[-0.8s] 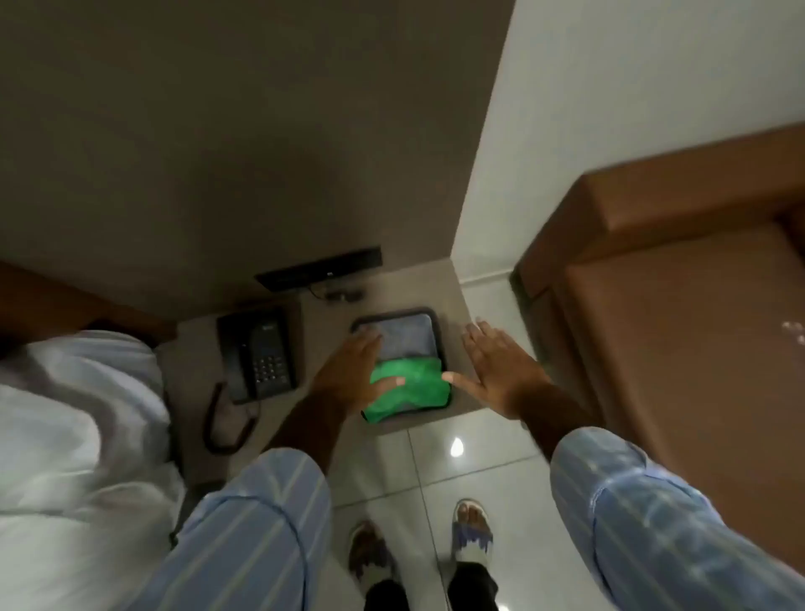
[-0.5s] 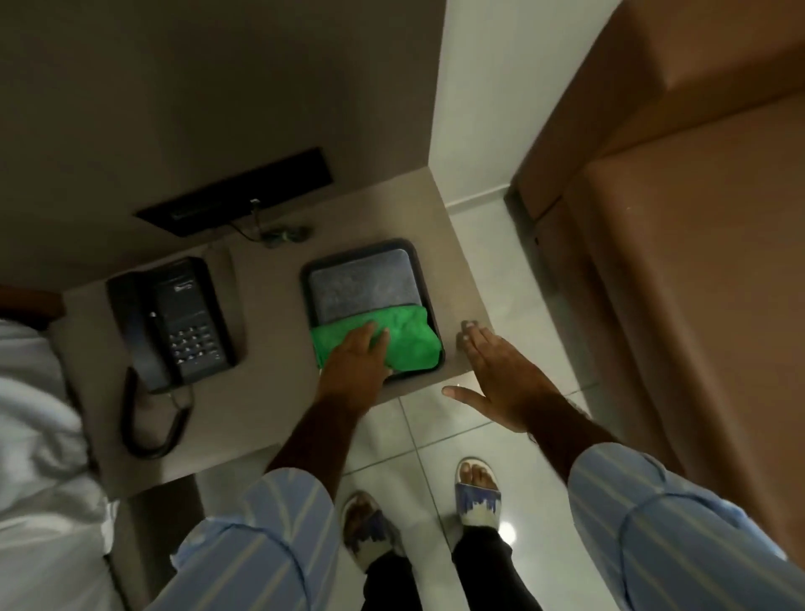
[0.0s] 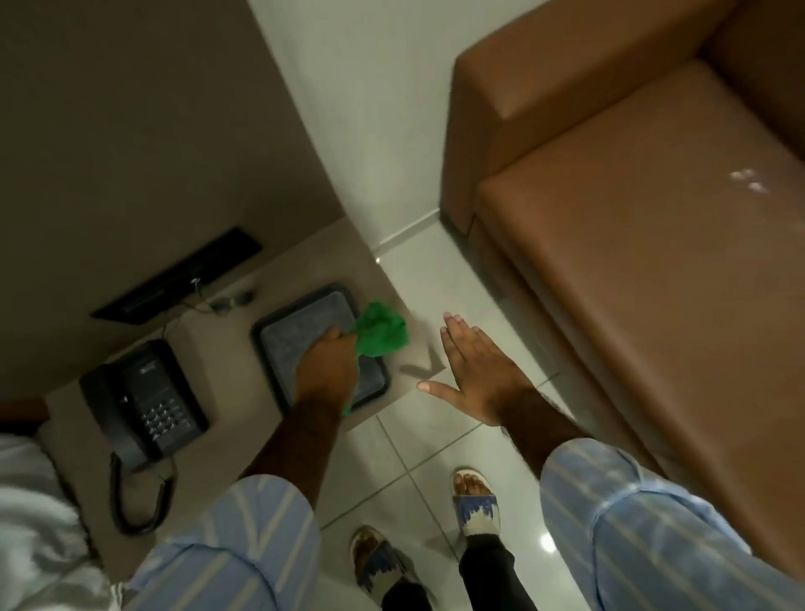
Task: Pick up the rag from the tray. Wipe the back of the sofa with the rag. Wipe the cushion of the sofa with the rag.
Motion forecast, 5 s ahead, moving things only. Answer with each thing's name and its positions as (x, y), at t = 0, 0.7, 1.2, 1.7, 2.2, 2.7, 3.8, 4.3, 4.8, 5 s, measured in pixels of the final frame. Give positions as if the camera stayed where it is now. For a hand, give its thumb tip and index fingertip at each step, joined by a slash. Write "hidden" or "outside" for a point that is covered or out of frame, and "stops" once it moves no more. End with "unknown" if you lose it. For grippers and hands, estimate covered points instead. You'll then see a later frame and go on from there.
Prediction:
green rag: (372, 335) outside outside outside outside outside (768, 165) (750, 145) outside (778, 138)
left hand: (349, 349)/(349, 346) outside outside outside outside outside (755, 184)/(754, 171) (728, 169)/(728, 162) outside (761, 153)/(770, 141)
right hand: (421, 380)/(445, 320) outside outside outside outside outside outside stops

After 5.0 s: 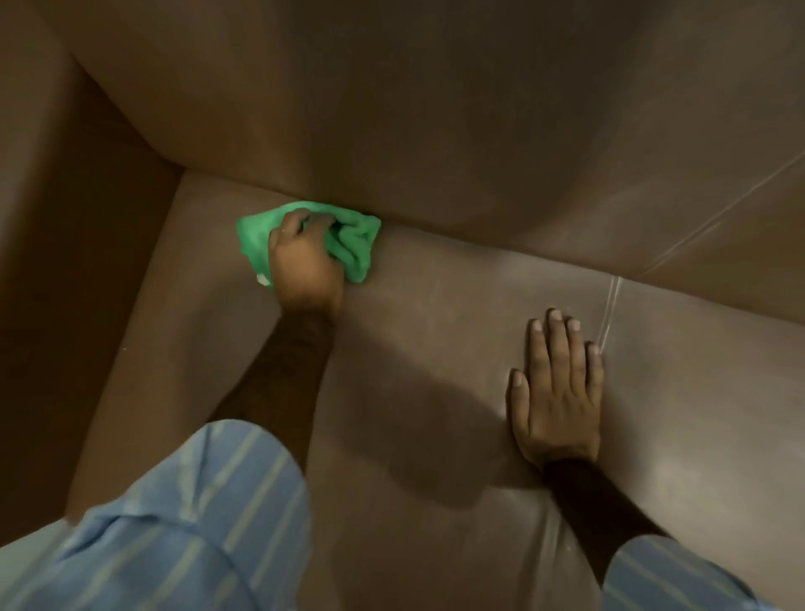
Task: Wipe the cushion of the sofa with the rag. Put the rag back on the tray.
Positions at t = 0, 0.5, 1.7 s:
green rag: (312, 237) (348, 460) outside
left hand: (321, 254)/(326, 222) (349, 496)/(361, 449) outside
right hand: (522, 371)/(547, 320) (505, 380)/(542, 334) outside

